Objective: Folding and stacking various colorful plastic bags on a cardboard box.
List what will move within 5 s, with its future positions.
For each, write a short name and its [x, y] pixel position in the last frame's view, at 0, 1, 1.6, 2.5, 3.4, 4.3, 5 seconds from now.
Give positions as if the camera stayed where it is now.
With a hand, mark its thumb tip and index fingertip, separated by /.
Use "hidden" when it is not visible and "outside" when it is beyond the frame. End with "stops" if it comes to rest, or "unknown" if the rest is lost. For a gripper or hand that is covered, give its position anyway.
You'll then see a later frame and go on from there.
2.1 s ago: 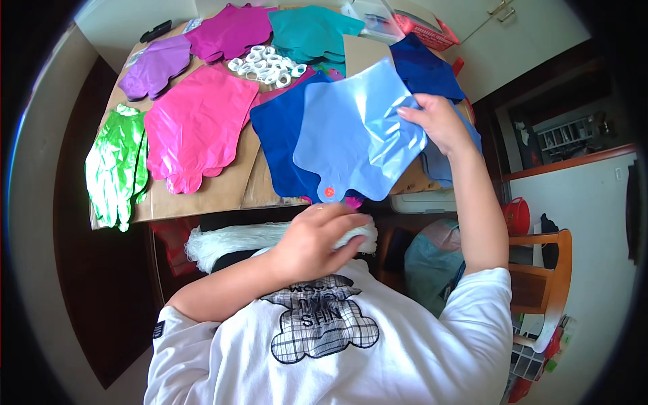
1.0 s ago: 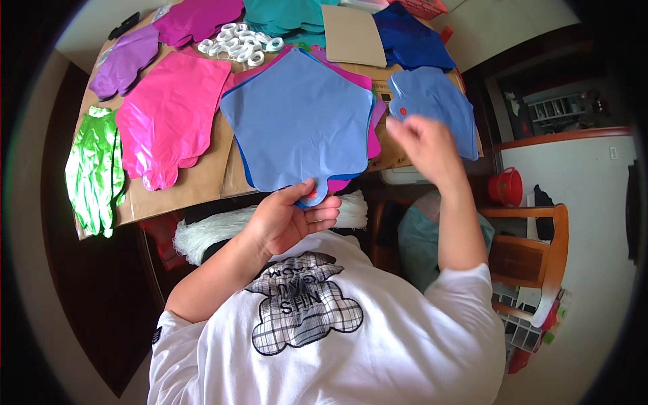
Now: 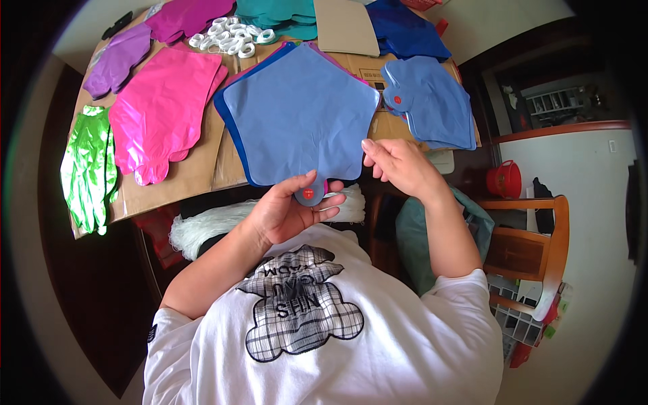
stack of star-shaped foil balloons with light blue top: [300, 117] [293, 115] [297, 128] [301, 134] [302, 137] [310, 138] [309, 134]
left hand: [311, 169]/[329, 172] [313, 174]/[324, 185] [304, 185]/[322, 192] [313, 194]/[322, 206] [324, 198]/[335, 209] [321, 194]/[326, 206] [318, 192]/[327, 203]
right hand: [363, 144]/[376, 164] [351, 181]/[363, 157] [343, 171]/[339, 173] [364, 133]/[356, 123] [290, 59]/[308, 62] [304, 62]/[309, 67] [300, 56]/[306, 61]

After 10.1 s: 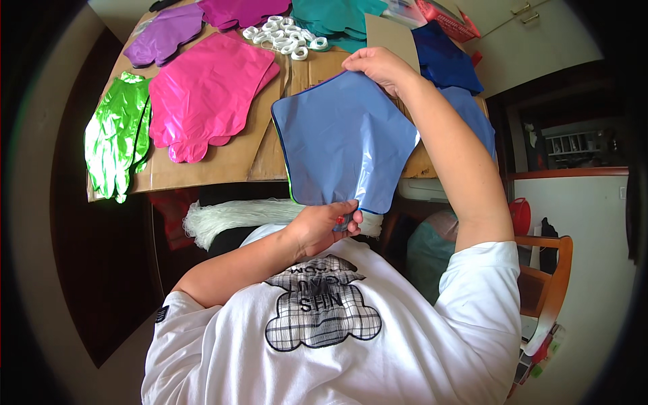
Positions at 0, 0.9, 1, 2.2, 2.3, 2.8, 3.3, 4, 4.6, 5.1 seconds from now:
right hand: [344, 63]/[343, 66] [360, 73]/[353, 69] [360, 72]/[354, 69] [359, 72]/[353, 69] [358, 71]/[352, 69] [358, 69]/[350, 68] stops

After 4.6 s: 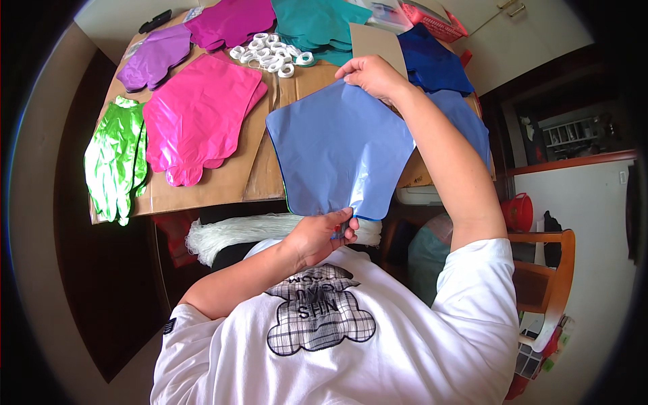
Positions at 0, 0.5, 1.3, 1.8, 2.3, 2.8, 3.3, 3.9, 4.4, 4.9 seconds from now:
left hand: [348, 209]/[354, 217] [347, 206]/[352, 216] [346, 209]/[352, 217] [347, 209]/[354, 214] [347, 212]/[355, 221] [349, 216]/[357, 225] [354, 216]/[360, 224] [355, 215]/[362, 227] [355, 215]/[362, 224] [353, 214]/[359, 222]
right hand: [345, 78]/[338, 77] [344, 79]/[338, 74] [379, 193]/[373, 203] [378, 196]/[373, 203] [402, 135]/[394, 135] [377, 108]/[373, 106] [334, 81]/[343, 90] [340, 82]/[345, 88] [344, 88]/[337, 87] [341, 85]/[331, 83]

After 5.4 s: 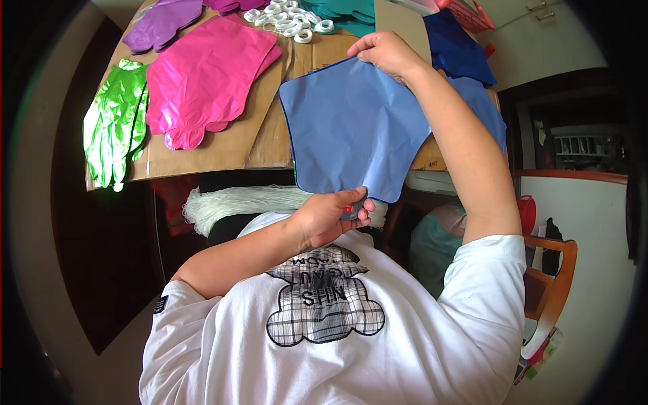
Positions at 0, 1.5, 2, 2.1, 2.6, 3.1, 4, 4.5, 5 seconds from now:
stack of star-shaped foil balloons with light blue top: [352, 130] [366, 148] [364, 128] [364, 128] [362, 128] [363, 130] [371, 127] [376, 127] [378, 125]
left hand: [361, 188]/[366, 199] [378, 187]/[380, 194] [371, 184]/[372, 192] [371, 183]/[373, 191] [370, 184]/[374, 192] [370, 184]/[375, 194] [366, 176]/[365, 187] [366, 178]/[364, 183] [367, 177]/[363, 182]
right hand: [359, 56]/[349, 54] [320, 122]/[315, 121] [323, 89]/[310, 87] [323, 88]/[311, 83] [287, 96]/[310, 83] [305, 92]/[303, 85] [375, 95]/[366, 92] [371, 94]/[360, 90] [372, 91]/[360, 91]

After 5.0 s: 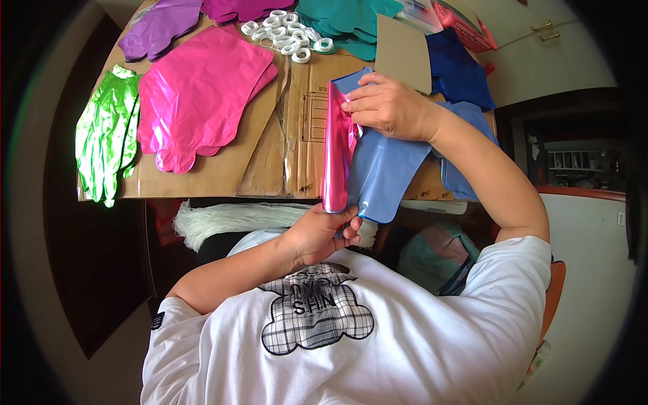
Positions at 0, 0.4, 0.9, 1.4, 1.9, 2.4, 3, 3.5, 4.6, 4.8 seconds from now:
stack of star-shaped foil balloons with light blue top: [372, 154] [370, 153] [368, 154] [367, 154] [368, 148] [370, 150] [368, 152] [371, 146] [371, 150] [358, 153]
left hand: [358, 207]/[353, 211] [352, 219]/[361, 220] [326, 139]/[333, 120] [324, 164]/[340, 121] [329, 173]/[340, 118] [328, 171]/[343, 118] [330, 171]/[343, 117] [335, 163]/[346, 110] [329, 174]/[348, 112] [331, 173]/[349, 110]
right hand: [368, 118]/[356, 117] [366, 116]/[358, 119] [363, 118]/[353, 117] [364, 120]/[357, 118] [391, 132]/[391, 125] [401, 204]/[374, 213] [411, 122]/[411, 133] [413, 116]/[416, 130] [408, 119]/[414, 127] [370, 117]/[380, 118]

